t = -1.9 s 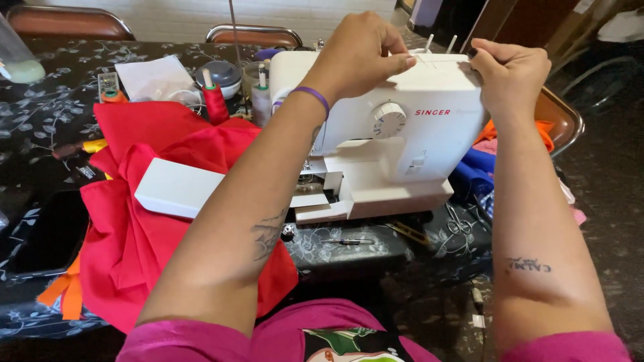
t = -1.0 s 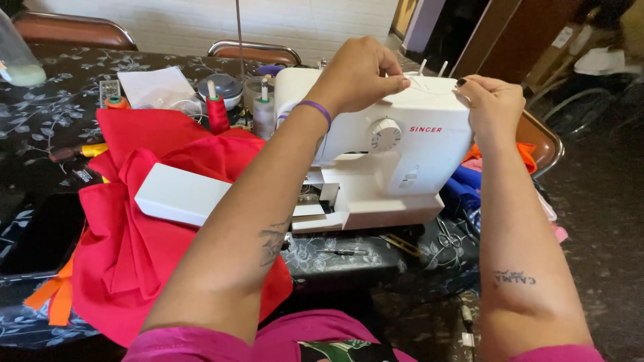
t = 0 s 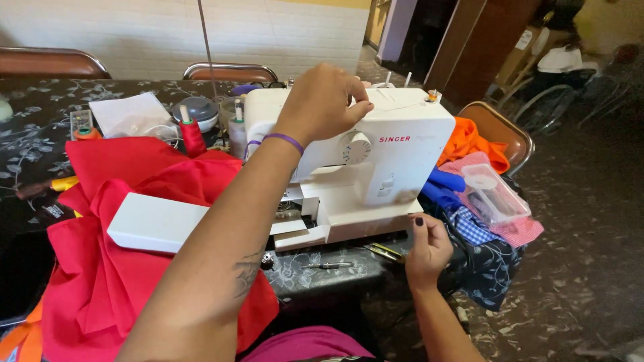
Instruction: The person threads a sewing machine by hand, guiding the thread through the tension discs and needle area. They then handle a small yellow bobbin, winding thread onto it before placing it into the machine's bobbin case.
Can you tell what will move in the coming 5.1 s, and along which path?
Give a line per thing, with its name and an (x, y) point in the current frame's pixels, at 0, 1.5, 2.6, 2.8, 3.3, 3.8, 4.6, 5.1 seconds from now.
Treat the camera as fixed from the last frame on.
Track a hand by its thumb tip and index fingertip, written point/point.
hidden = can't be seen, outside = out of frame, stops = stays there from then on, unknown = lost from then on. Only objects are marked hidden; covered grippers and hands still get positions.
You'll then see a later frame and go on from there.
right hand: (422, 220)/(413, 218) (364, 237)/(367, 243) (366, 238)/(368, 248) stops

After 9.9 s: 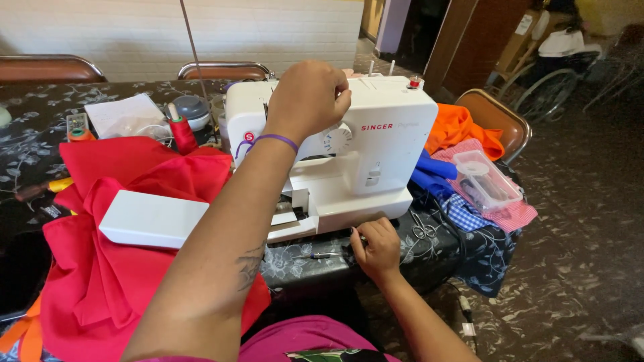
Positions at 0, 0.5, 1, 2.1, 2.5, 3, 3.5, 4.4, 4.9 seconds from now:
small thread bobbin: (414, 82) (414, 82) (414, 82) (414, 82) (406, 81) (399, 82) (400, 82) (314, 205) hidden
left hand: (338, 95)/(337, 104) (337, 94)/(335, 105) (338, 94)/(336, 105) (338, 92)/(333, 102) (338, 88)/(336, 101) (337, 91)/(329, 100) (336, 92)/(328, 102) (302, 173)/(322, 167) (284, 190)/(300, 196)
right hand: (355, 228)/(359, 240) (355, 228)/(360, 240) (354, 228)/(359, 239) (425, 96)/(437, 89) (402, 87)/(399, 81) (399, 82)/(390, 85) (403, 78)/(394, 81) (304, 207)/(297, 193) (269, 221)/(268, 214)

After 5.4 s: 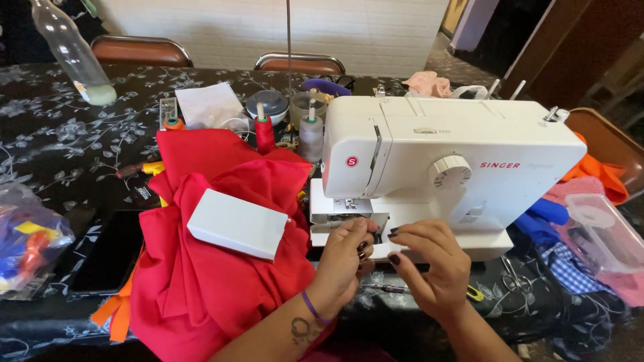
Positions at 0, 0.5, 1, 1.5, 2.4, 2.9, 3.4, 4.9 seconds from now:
left hand: (364, 219)/(374, 229) (341, 212)/(350, 207) (386, 120)/(402, 128) (306, 183)/(343, 188) (320, 268)/(333, 262) (317, 210)/(325, 209) (332, 259)/(340, 251) (310, 222)/(314, 214)
right hand: (393, 251)/(392, 240) (430, 236)/(423, 227) (559, 152)/(553, 162) (551, 150)/(551, 148) (384, 199)/(382, 201) (387, 189)/(392, 206) (379, 197)/(386, 210) (383, 190)/(389, 204)

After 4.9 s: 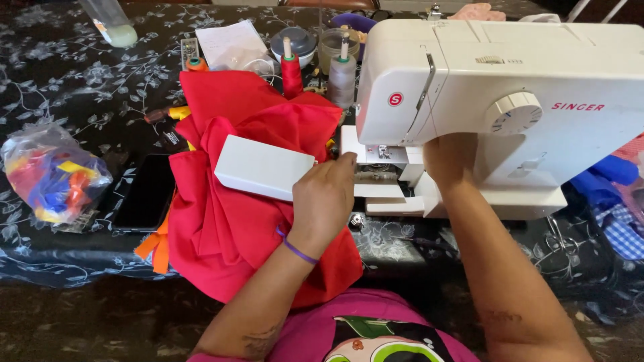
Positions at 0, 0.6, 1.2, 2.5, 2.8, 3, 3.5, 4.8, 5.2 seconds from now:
yellow thread snips: (514, 246) (514, 246) (514, 246) (491, 238) (522, 246) (473, 276) (381, 273) (482, 254) (489, 243)
left hand: (349, 166)/(353, 158) (368, 232)/(370, 228) (375, 293)/(375, 289) (346, 257)/(357, 263) (345, 252)/(358, 258) (350, 253)/(365, 248) (356, 268)/(371, 247) (353, 292)/(368, 275) (312, 266)/(328, 250)
right hand: (425, 138)/(430, 153) (402, 152)/(396, 151) (400, 155)/(392, 151) (508, 250)/(506, 243) (533, 269)/(540, 268) (475, 300)/(464, 261) (388, 272)/(393, 300) (484, 258)/(485, 254) (497, 249)/(502, 237)

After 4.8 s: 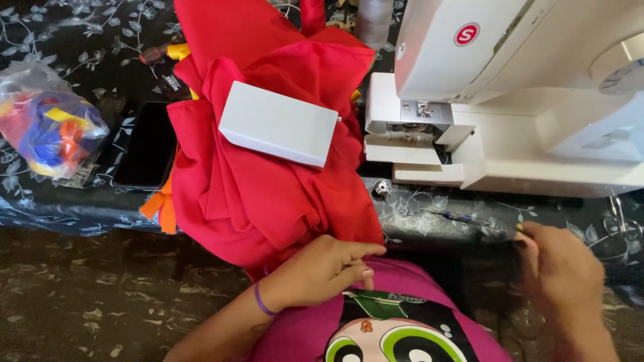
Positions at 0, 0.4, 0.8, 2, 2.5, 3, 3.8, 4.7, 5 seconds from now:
small thread bobbin: hidden hidden hidden (307, 211) (406, 211) (415, 212) (416, 211) (417, 213) (409, 206)
metal bobbin case: (381, 188) (381, 188) (385, 191) (405, 219) (412, 215) (413, 213) (418, 215) (420, 208) (412, 203)
yellow thread snips: (517, 231) (527, 219) (550, 231) stops
left hand: (371, 271)/(388, 252) (326, 246)/(345, 227) (301, 240)/(313, 242) (335, 223)/(329, 206) (420, 224)/(408, 213) (422, 223)/(415, 208) (419, 216)/(421, 199) (429, 215)/(427, 198) (417, 209)/(412, 197)
right hand: (520, 237)/(520, 231) (535, 225)/(544, 214) (397, 206)/(388, 192) (418, 226)/(400, 207) (421, 220)/(407, 204) (421, 223)/(410, 205) (420, 224)/(417, 203) (430, 210)/(427, 209) (419, 224)/(427, 200)

